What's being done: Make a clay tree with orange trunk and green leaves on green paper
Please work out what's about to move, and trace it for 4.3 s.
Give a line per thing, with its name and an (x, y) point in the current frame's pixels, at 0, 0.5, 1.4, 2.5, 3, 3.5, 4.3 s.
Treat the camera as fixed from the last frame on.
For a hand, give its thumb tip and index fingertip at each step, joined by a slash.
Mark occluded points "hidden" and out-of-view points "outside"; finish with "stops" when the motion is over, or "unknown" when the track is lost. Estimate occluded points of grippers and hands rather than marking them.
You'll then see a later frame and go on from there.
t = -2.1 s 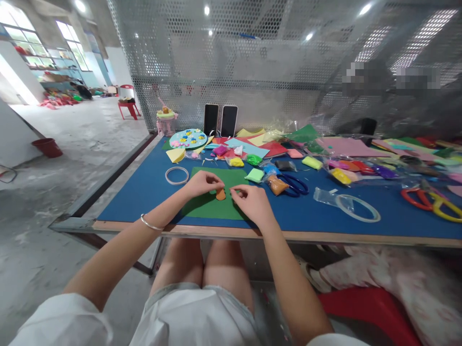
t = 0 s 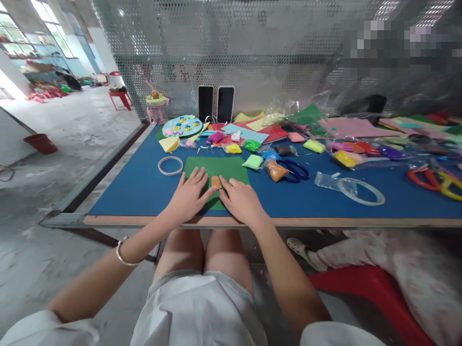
left hand: (217, 189)/(212, 176) (221, 195)/(217, 177) (218, 206)/(216, 187) (218, 205)/(213, 189) (218, 206)/(216, 187) (218, 199)/(211, 179) (228, 197)/(217, 175)
right hand: (220, 189)/(220, 177) (220, 195)/(218, 177) (224, 202)/(218, 187) (226, 201)/(220, 189) (227, 200)/(221, 187) (224, 193)/(223, 178) (221, 196)/(221, 177)

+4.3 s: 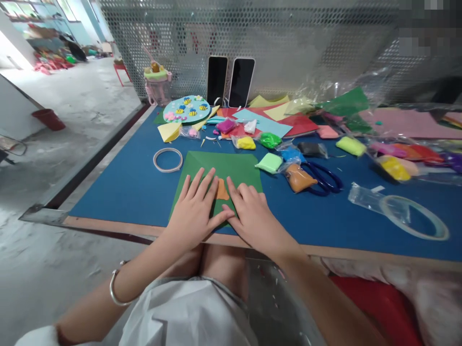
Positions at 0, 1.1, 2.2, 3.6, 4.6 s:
left hand: (233, 211)/(221, 179) (238, 204)/(223, 178) (238, 214)/(225, 177) (235, 219)/(227, 181) (230, 229)/(226, 187)
right hand: (225, 206)/(226, 181) (220, 199)/(223, 180) (236, 202)/(236, 172) (226, 207)/(228, 181) (223, 208)/(226, 178)

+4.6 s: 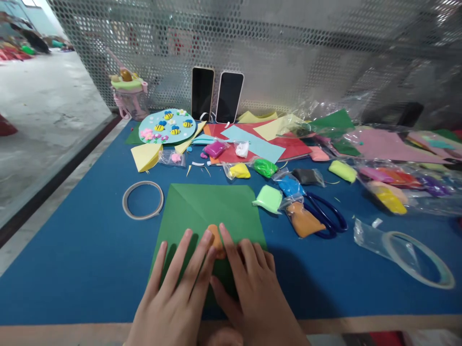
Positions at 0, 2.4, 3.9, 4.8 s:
right hand: (215, 271)/(218, 228) (311, 187)/(307, 178) (236, 259)/(223, 227) (282, 201)/(278, 182)

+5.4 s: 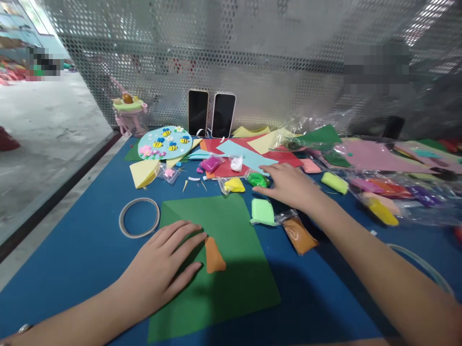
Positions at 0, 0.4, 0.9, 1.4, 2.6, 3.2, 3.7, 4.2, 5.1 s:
bag of bright green clay: (258, 180) (246, 191) (224, 227) (222, 239) (259, 188) (265, 193) stops
left hand: (197, 262)/(209, 237) (184, 238)/(201, 225) (205, 227)/(214, 219) (204, 233)/(211, 233) (175, 179)/(170, 168) (216, 205)/(229, 193) (226, 211)/(244, 195) (208, 209)/(226, 189) (214, 225)/(218, 214)
right hand: (257, 187)/(261, 170) (244, 196)/(240, 179) (225, 232)/(215, 223) (213, 243)/(211, 236) (250, 193)/(253, 179) (217, 202)/(208, 197) (230, 203)/(222, 208) (212, 212)/(206, 206) (213, 223)/(208, 214)

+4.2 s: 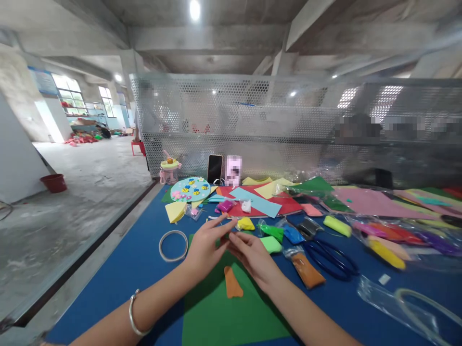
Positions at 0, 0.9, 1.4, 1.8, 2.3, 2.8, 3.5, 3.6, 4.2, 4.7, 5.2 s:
small green clay leaf piece: hidden hidden hidden (230, 243) (226, 257) (220, 262) (220, 264) (220, 263) (220, 262) (220, 265) (219, 268)
left hand: (226, 237)/(238, 221) (232, 245)/(234, 237) (232, 249)/(232, 239) (231, 248)/(231, 237) (222, 256)/(227, 252) (219, 266)/(218, 258) (214, 269)/(216, 267) (217, 267)/(214, 258) (219, 266)/(218, 256) (209, 260)/(217, 260) (207, 268)/(217, 268)
right hand: (230, 233)/(225, 233) (232, 240)/(227, 238) (230, 246)/(228, 243) (231, 247)/(228, 245) (228, 250)/(226, 252) (222, 262)/(221, 262) (221, 265)/(222, 265) (221, 263)/(222, 264) (220, 262)/(221, 264) (220, 265)/(224, 268) (219, 265)/(224, 268)

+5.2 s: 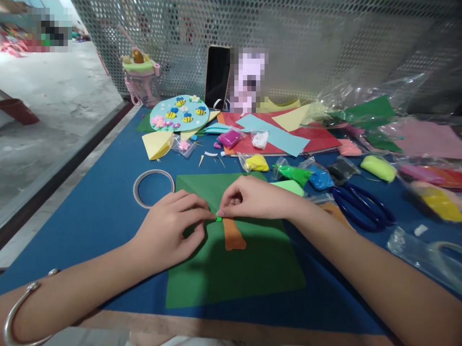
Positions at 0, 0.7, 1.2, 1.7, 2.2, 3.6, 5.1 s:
left hand: (201, 220)/(216, 219) (204, 224)/(218, 216) (203, 223)/(218, 217) (202, 222)/(217, 214) (213, 221)/(213, 215) (210, 220)/(218, 211) (204, 219)/(220, 206)
right hand: (218, 217)/(225, 218) (225, 207)/(225, 210) (241, 228)/(222, 221) (240, 228)/(223, 220) (251, 209)/(230, 206) (237, 228)/(223, 220) (241, 220)/(223, 210)

